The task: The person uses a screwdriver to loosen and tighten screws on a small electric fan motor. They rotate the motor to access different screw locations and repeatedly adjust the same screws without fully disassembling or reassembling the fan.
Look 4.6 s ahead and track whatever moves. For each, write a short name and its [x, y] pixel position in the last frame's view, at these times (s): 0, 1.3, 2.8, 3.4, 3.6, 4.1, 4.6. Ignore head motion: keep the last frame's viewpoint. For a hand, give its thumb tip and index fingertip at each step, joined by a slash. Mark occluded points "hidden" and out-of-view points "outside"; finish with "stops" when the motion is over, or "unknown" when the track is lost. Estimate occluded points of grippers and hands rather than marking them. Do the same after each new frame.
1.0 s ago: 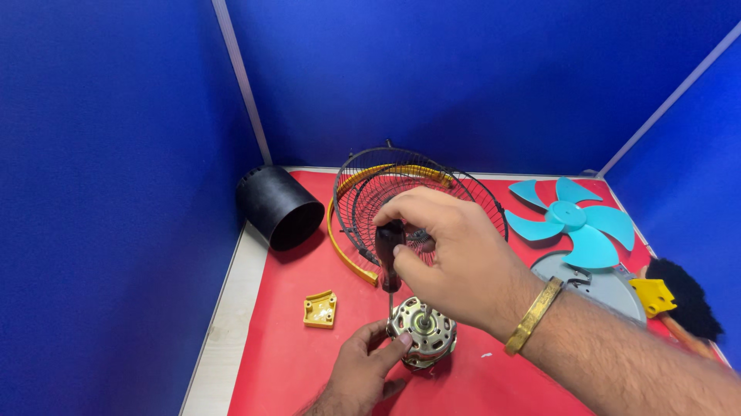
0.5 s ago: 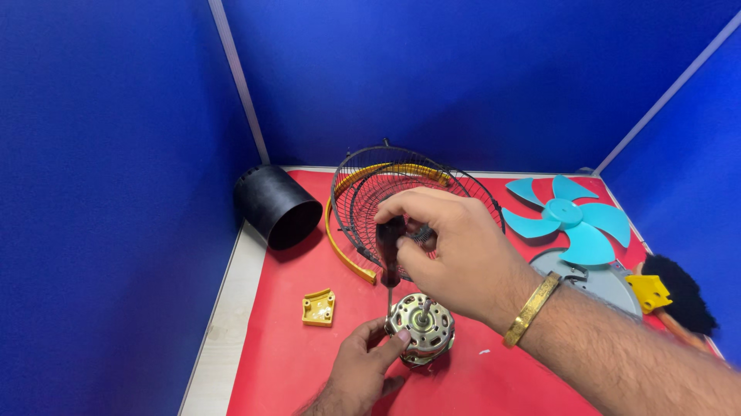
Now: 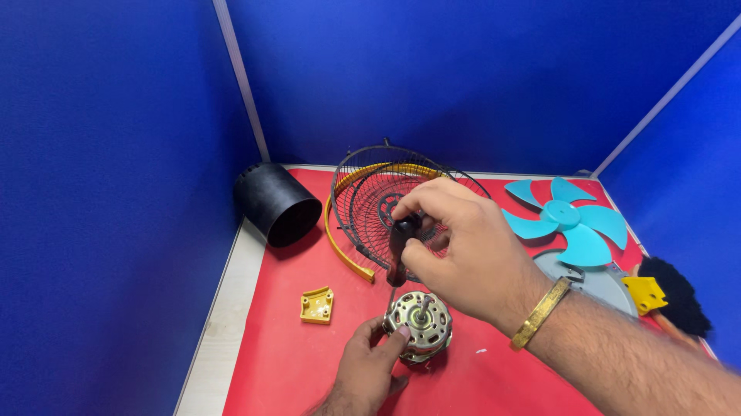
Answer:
black-handled screwdriver: [399, 257] [399, 257] [400, 264] [400, 262] [393, 262] [400, 262] [474, 223]
right hand: [405, 245]/[402, 218] [401, 243]/[391, 216] [415, 251]/[391, 238] [391, 262]/[397, 221] [398, 265]/[391, 226] [397, 259]/[390, 242] [466, 220]/[466, 189]

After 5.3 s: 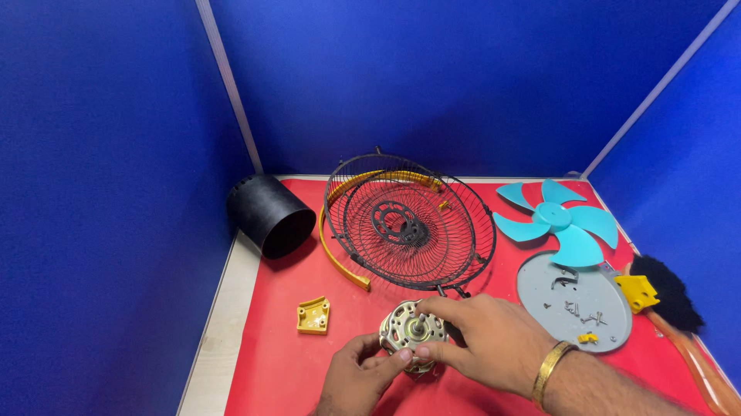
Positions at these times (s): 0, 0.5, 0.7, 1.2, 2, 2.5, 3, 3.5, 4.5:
left hand: [403, 353]/[393, 339] [402, 354]/[400, 335] [398, 351]/[394, 341] [392, 345]/[400, 342] [381, 346]/[394, 335] [385, 357]/[395, 351] [378, 360]/[385, 350] [379, 346]/[374, 333] [386, 352]/[380, 335]
right hand: [424, 349]/[419, 308] [429, 329]/[430, 314] [426, 329]/[429, 315] [429, 329]/[429, 315] [432, 331]/[431, 314] [432, 332]/[431, 317] [431, 334]/[433, 318] [434, 338]/[432, 323] [435, 318]/[438, 310]

